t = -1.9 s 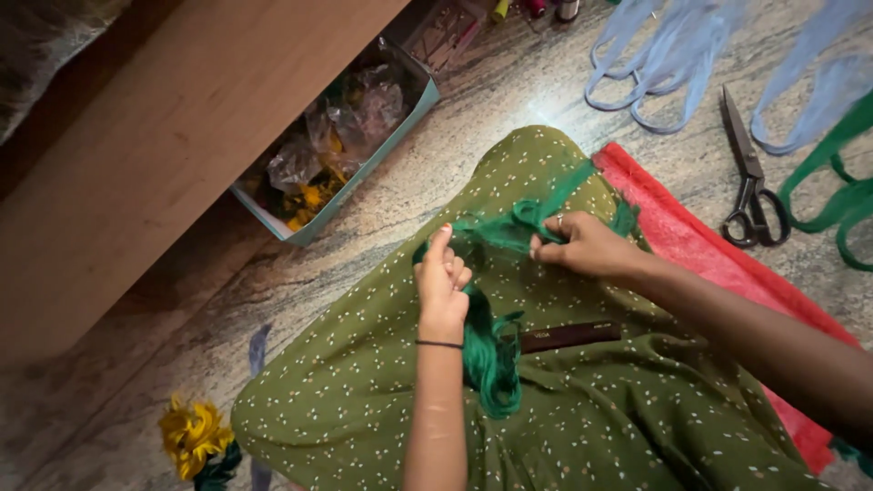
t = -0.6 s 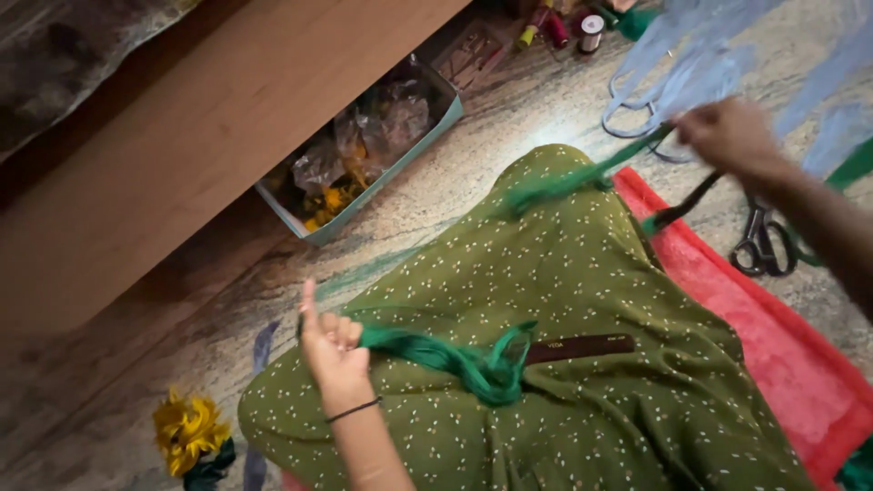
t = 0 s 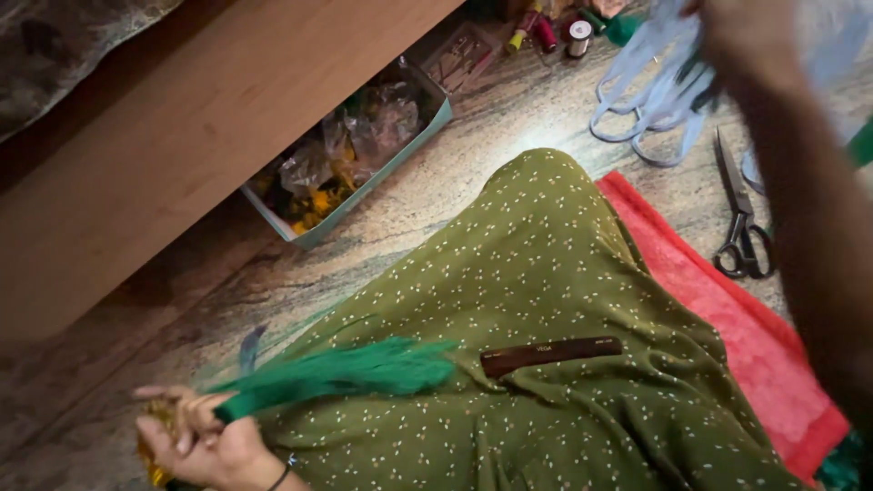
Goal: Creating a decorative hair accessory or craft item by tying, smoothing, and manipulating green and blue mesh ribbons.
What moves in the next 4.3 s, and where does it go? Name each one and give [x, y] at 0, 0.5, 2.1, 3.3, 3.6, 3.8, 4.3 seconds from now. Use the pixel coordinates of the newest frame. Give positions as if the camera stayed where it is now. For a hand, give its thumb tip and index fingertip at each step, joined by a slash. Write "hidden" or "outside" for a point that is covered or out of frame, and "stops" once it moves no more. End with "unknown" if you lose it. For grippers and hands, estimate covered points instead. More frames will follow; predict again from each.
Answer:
thick bundle of green mesh ribbon: [321, 375] [334, 393] [368, 410] [383, 365] [399, 362] [404, 368] [398, 370]
thin green mesh ribbon strip: [696, 65] [534, 222] [528, 242] stops
left hand: [143, 411]/[148, 387] [126, 425]/[70, 429] unknown
right hand: [718, 20]/[711, 47] [501, 252]/[523, 251] [416, 350]/[433, 360] [413, 344]/[409, 324] [428, 363]/[414, 330] [421, 361]/[411, 336] [431, 358]/[429, 357]

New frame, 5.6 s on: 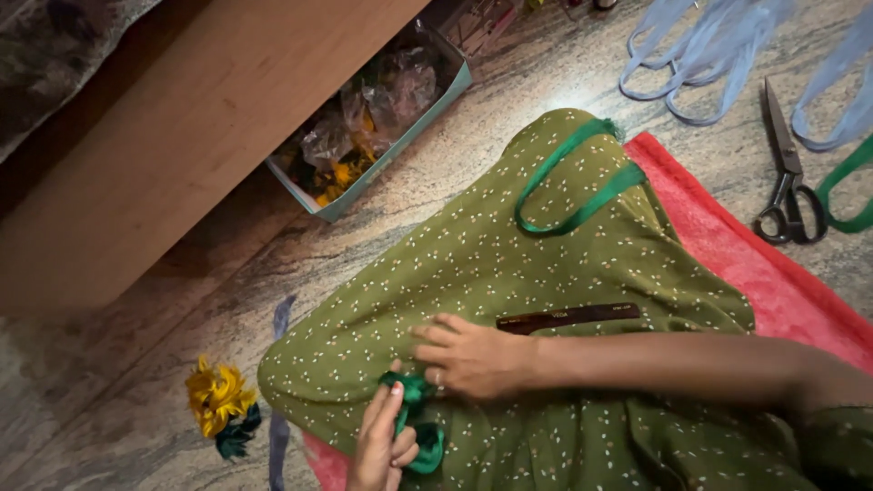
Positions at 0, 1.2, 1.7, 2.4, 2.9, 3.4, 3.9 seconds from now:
thick bundle of green mesh ribbon: [413, 412] hidden hidden [289, 474] [317, 472] hidden hidden
thin green mesh ribbon strip: [535, 228] [535, 228] [535, 228] [535, 228] [526, 209] [505, 218] [406, 284]
right hand: [447, 392]/[431, 374] [535, 268]/[529, 252] [610, 176]/[595, 163] [536, 233]/[537, 188] [533, 245]/[538, 241] [518, 293]/[528, 289] [535, 258]/[529, 259]

